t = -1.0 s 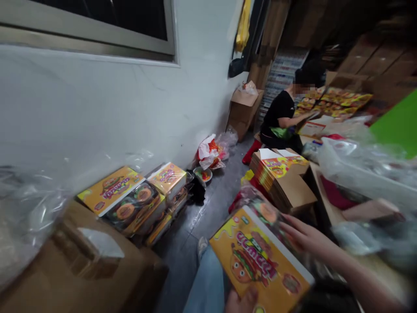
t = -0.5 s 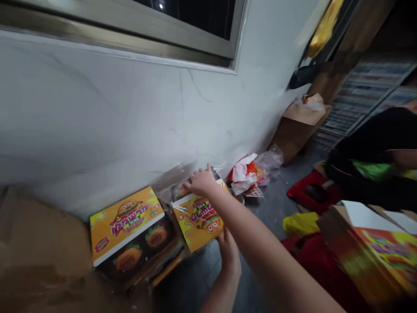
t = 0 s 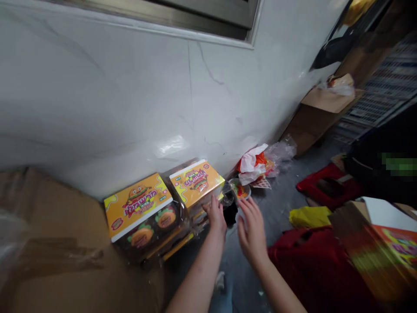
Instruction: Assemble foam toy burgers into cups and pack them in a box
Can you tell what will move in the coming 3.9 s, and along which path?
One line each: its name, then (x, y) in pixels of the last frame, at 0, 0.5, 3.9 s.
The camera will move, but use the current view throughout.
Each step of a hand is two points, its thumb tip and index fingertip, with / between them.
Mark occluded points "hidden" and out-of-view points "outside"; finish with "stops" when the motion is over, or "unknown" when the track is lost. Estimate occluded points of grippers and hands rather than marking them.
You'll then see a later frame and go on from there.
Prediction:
yellow toy burger box with clear window: (195, 183) (195, 188) (204, 181)
left hand: (215, 201)/(211, 201) (200, 217)/(199, 216) (196, 181)/(193, 174)
right hand: (241, 224)/(237, 207) outside (209, 203)/(209, 200)

